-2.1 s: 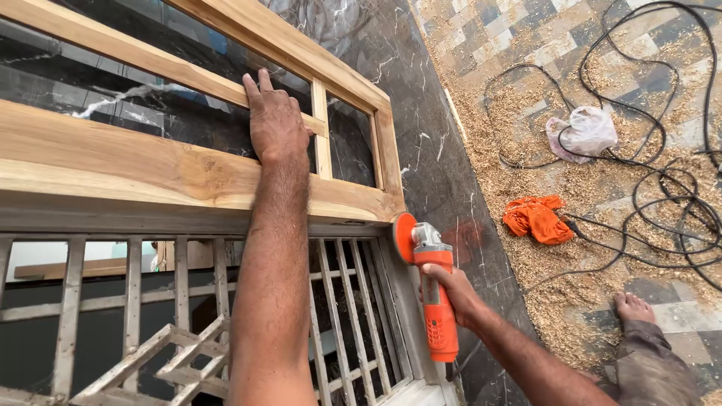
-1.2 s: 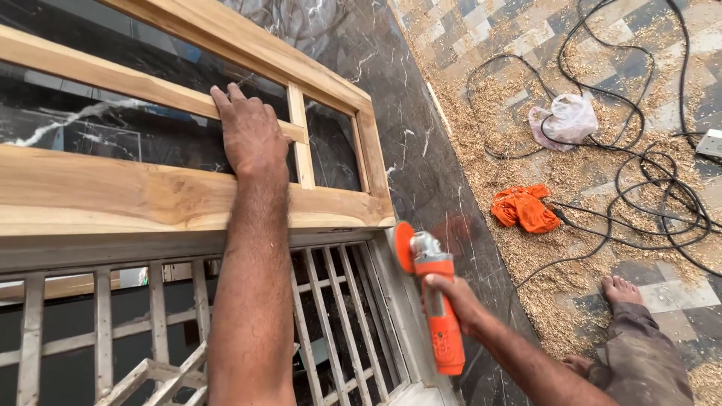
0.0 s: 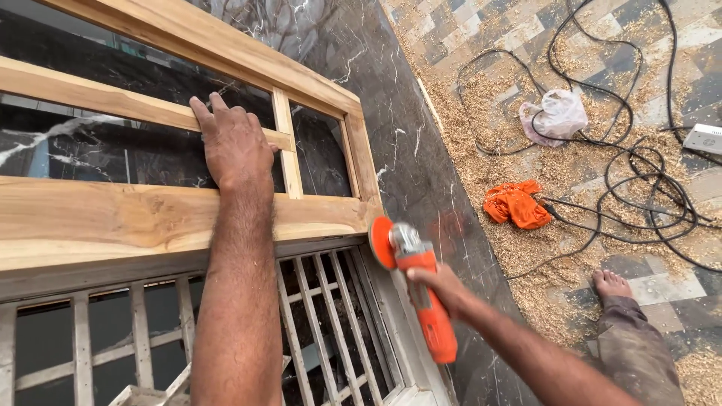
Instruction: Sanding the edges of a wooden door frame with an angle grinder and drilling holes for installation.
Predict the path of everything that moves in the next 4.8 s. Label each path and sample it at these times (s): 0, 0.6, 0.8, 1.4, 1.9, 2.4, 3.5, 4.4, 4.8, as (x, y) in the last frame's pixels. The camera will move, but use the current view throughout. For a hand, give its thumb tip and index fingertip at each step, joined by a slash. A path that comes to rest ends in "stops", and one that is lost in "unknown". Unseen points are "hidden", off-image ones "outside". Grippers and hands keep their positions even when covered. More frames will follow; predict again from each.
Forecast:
orange angle grinder: (421, 284) (438, 307) (438, 298) (420, 237) (429, 293) (429, 286) (422, 286) (429, 284) (431, 293)
left hand: (273, 146)/(240, 123) (275, 147)/(242, 120) (275, 146)/(243, 119) (277, 149)/(246, 124) (275, 150)/(246, 123) (277, 149)/(248, 124) (277, 151)/(250, 126) stops
right hand: (411, 275)/(407, 270) (428, 301)/(425, 296) (429, 291)/(425, 290) (409, 227)/(408, 230) (419, 286)/(414, 277) (419, 277)/(417, 278) (410, 282)/(408, 277) (417, 274)/(412, 269) (422, 288)/(414, 278)

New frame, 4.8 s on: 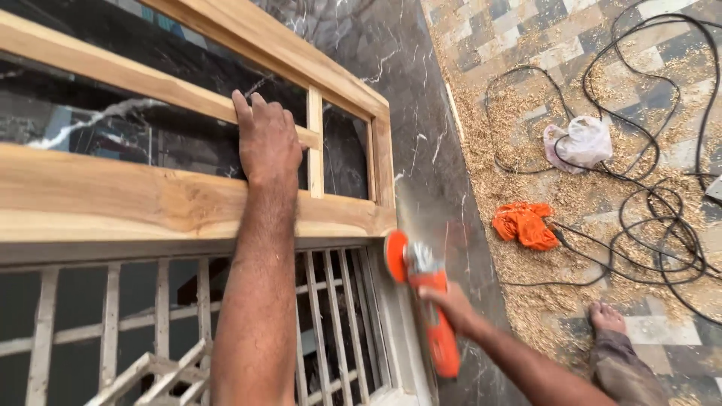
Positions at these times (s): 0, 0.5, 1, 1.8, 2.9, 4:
orange angle grinder: (431, 299) (584, 323) outside (673, 234) (651, 210) (669, 211)
wooden window shutter frame: (197, 107) (199, 85) (114, 301) (97, 385) outside (205, 398)
left hand: (298, 143)/(276, 115) (400, 131)/(347, 105) outside outside outside outside
right hand: (423, 293)/(415, 281) (576, 318)/(573, 322) outside (677, 223)/(636, 234) (653, 207)/(627, 218) (666, 202)/(644, 220)

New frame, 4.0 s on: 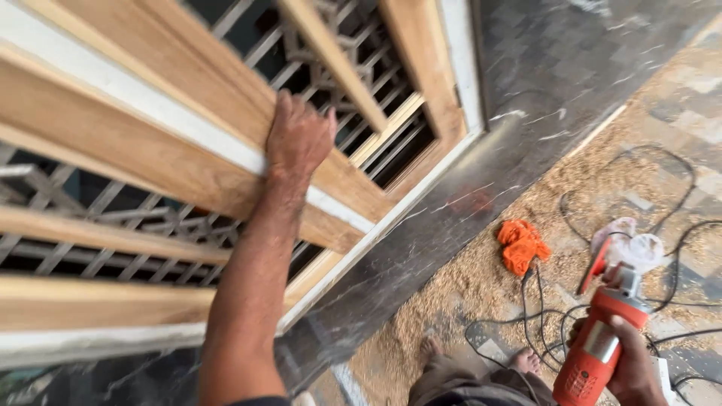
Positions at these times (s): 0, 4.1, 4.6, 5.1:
orange angle grinder: (607, 327) (539, 203) outside outside
wooden window shutter frame: (322, 51) outside stops
left hand: (335, 112)/(302, 134) (358, 117)/(365, 112) (334, 62)/outside outside
right hand: (615, 322)/(588, 316) (521, 210)/(546, 173) outside outside

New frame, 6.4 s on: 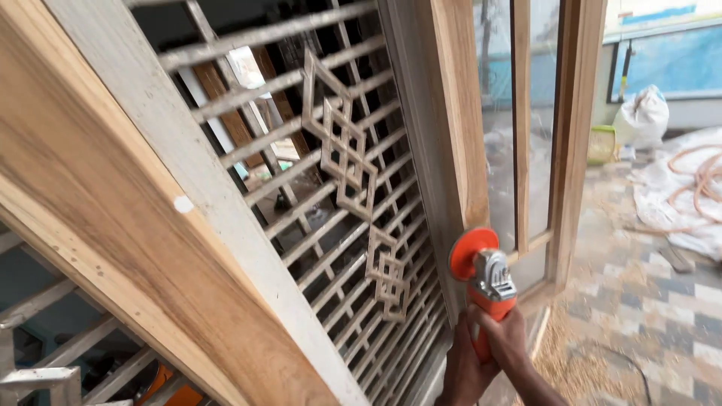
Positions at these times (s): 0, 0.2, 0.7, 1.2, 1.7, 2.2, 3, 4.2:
orange angle grinder: (489, 293) (487, 195) (478, 135) (474, 119) (471, 126) (475, 231) (480, 294) (473, 181)
left hand: (509, 347)/(464, 299) (517, 265)/(461, 220) (511, 210)/(465, 166) (510, 192)/(448, 146) (503, 202)/(442, 160) (502, 294)/(454, 252) (506, 354)/(454, 310) (504, 256)/(451, 211)
right hand: (475, 307)/(484, 294) (478, 212)/(475, 192) (463, 158)/(467, 154) (463, 139)/(461, 133) (465, 142)/(460, 141) (470, 246)/(468, 238) (472, 307)/(471, 299) (466, 199)/(461, 195)

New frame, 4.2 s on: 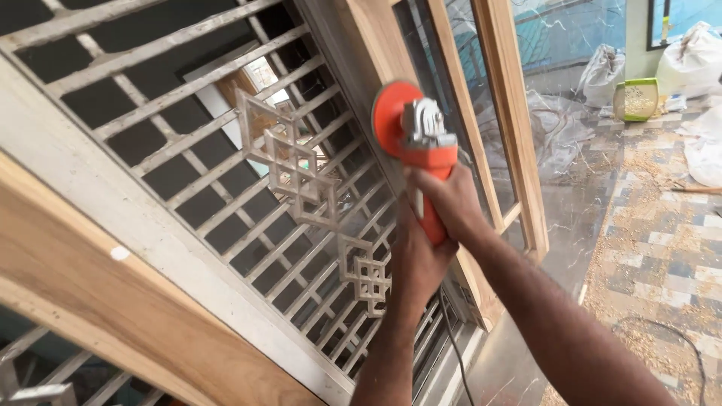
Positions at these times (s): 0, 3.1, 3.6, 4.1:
orange angle grinder: (424, 156) hidden hidden (702, 384)
wooden window shutter frame: (463, 101) (294, 266) (414, 256) (436, 270)
left hand: (460, 232)/(406, 189) (312, 341)/(233, 332) (373, 311)/(355, 287) (384, 288)/(351, 317)

